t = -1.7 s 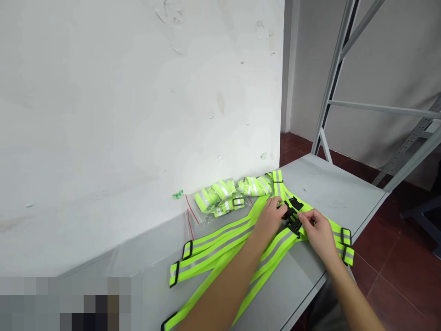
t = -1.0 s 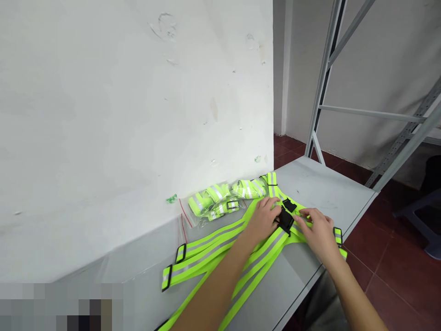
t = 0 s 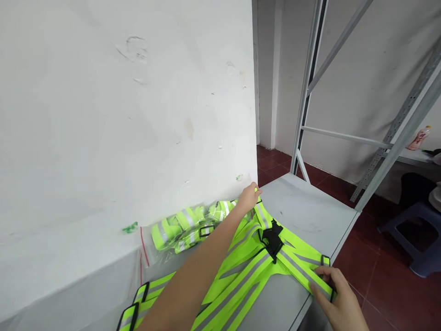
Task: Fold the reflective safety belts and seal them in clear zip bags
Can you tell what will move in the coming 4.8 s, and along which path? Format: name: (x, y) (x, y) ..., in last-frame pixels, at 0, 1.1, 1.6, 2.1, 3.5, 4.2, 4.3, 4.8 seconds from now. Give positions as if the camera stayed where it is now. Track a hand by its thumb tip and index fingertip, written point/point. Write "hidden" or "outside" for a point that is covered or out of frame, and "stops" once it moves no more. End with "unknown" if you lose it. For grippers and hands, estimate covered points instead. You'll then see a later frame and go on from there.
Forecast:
neon yellow reflective safety belt: (256, 256) (259, 250) (242, 265) (253, 257) (241, 270) (239, 275) (237, 278) (237, 281)
left hand: (263, 192)/(260, 191) (223, 199)/(232, 185) (177, 220)/(183, 217) (252, 199)/(257, 190) (273, 277)/(277, 259) (185, 289)/(198, 261) (161, 296)/(185, 271) (161, 305)/(165, 274)
right hand: (314, 280)/(317, 273) (335, 245)/(339, 243) (309, 218)/(314, 215) (319, 223)/(320, 226) (289, 268)/(282, 244) (278, 239)/(280, 242) (278, 239)/(281, 239) (277, 242)/(281, 238)

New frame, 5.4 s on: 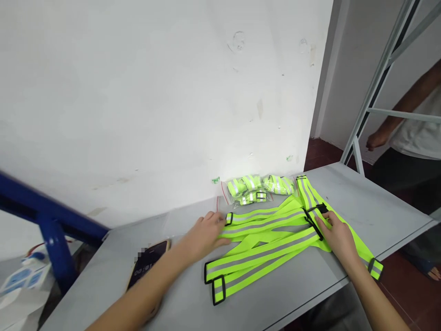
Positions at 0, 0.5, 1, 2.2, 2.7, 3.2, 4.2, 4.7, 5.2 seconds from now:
neon yellow reflective safety belt: (279, 236) (277, 229) (277, 228) (299, 231) (302, 232) (292, 224) (286, 227) (272, 237) (284, 225)
left hand: (236, 235)/(235, 222) (329, 241)/(323, 215) (331, 245)/(322, 215) (325, 210)/(316, 203) (325, 224)/(316, 207) (317, 211)/(314, 199) (296, 230)/(290, 208) (275, 226)/(305, 219) (231, 215)/(235, 208)
right hand: (317, 218)/(321, 220) (322, 202)/(319, 206) (294, 172)/(295, 170) (337, 251)/(334, 251) (339, 246)/(336, 236) (330, 216)/(327, 204) (298, 229)/(299, 224) (305, 205)/(302, 204) (329, 214)/(325, 209)

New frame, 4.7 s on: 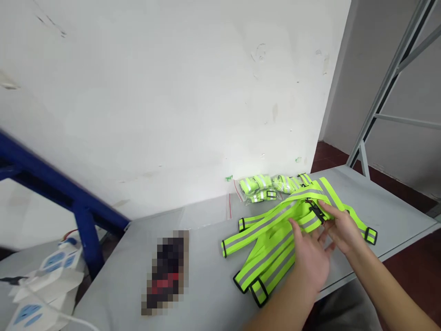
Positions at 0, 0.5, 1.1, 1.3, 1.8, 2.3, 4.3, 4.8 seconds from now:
neon yellow reflective safety belt: (286, 230) (297, 219) (273, 233) (263, 236) (265, 236) (277, 232) (236, 251) (230, 239)
left hand: (289, 220)/(315, 215) (248, 208)/(251, 202) (223, 232)/(228, 237) (218, 236)/(221, 240) (238, 255)/(212, 254) (292, 232)/(316, 222) unknown
right hand: (318, 201)/(313, 201) (338, 210)/(334, 207) (312, 227)/(315, 219) (300, 236)/(292, 217) (298, 231)/(287, 211) (307, 213)/(308, 201) (255, 254)/(241, 246) (249, 240)/(240, 235)

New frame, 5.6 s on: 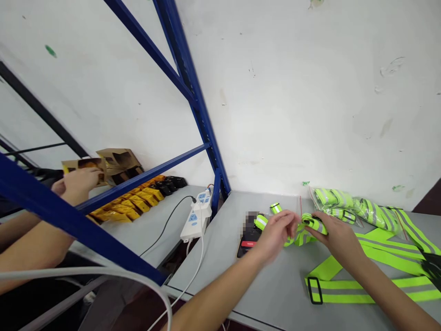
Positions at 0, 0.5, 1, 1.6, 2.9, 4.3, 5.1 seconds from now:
neon yellow reflective safety belt: (302, 228) (311, 236) (306, 239) (304, 236) (308, 240) (310, 243) (318, 242)
left hand: (296, 215)/(303, 228) (309, 219)/(321, 223) (310, 220)/(319, 230) (303, 213)/(322, 227) (310, 219)/(317, 219) (313, 229)/(325, 235) (317, 256)/(325, 250)
right hand: (309, 227)/(312, 217) (312, 246)/(312, 238) (316, 256)/(307, 255) (293, 247)/(305, 237) (323, 269)/(314, 249) (330, 264)/(315, 248) (321, 244)/(325, 232)

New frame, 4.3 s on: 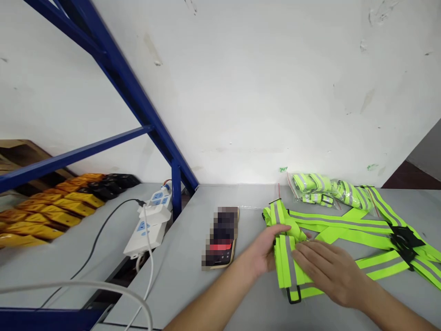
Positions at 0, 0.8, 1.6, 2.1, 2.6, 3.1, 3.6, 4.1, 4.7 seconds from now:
neon yellow reflective safety belt: (287, 244) (297, 243) (289, 244) (299, 240) (293, 244) (295, 238) (291, 248) (298, 249) (300, 246)
left hand: (291, 225)/(305, 230) (296, 263)/(305, 249) (298, 230)/(303, 219) (290, 220)/(308, 231) (299, 225)/(297, 218) (290, 219)/(300, 221) (286, 219)/(292, 215) (295, 228)/(290, 228) (297, 246)/(297, 237)
right hand: (310, 270)/(293, 251) (301, 247)/(304, 230) (316, 260)/(290, 244) (306, 255)/(304, 236) (314, 259)/(289, 240) (310, 254)/(295, 226) (320, 255)/(288, 235) (320, 251)/(291, 226) (302, 255)/(289, 262)

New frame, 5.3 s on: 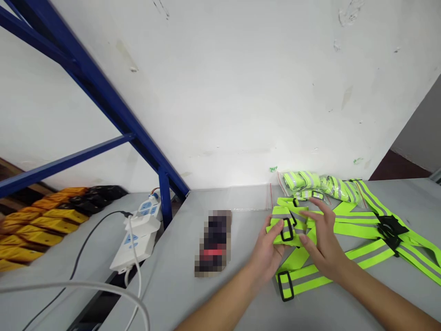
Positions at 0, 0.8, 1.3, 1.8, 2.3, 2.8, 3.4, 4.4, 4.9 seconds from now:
neon yellow reflective safety belt: (291, 228) (299, 229) (298, 224) (294, 223) (297, 219) (298, 217) (304, 226) (313, 225) (309, 252)
left hand: (284, 219)/(284, 212) (300, 245)/(292, 217) (276, 226)/(279, 218) (272, 220)/(279, 216) (276, 219)/(282, 215) (279, 219)/(275, 217) (293, 236)/(294, 212) (292, 229)/(290, 220) (300, 272)/(290, 225)
right hand: (301, 233)/(299, 213) (302, 213)/(292, 211) (300, 215)/(295, 212) (298, 219)/(294, 209) (301, 215)/(298, 208) (290, 222)/(298, 211) (304, 215)/(302, 205) (303, 234)/(310, 212) (308, 256)/(310, 252)

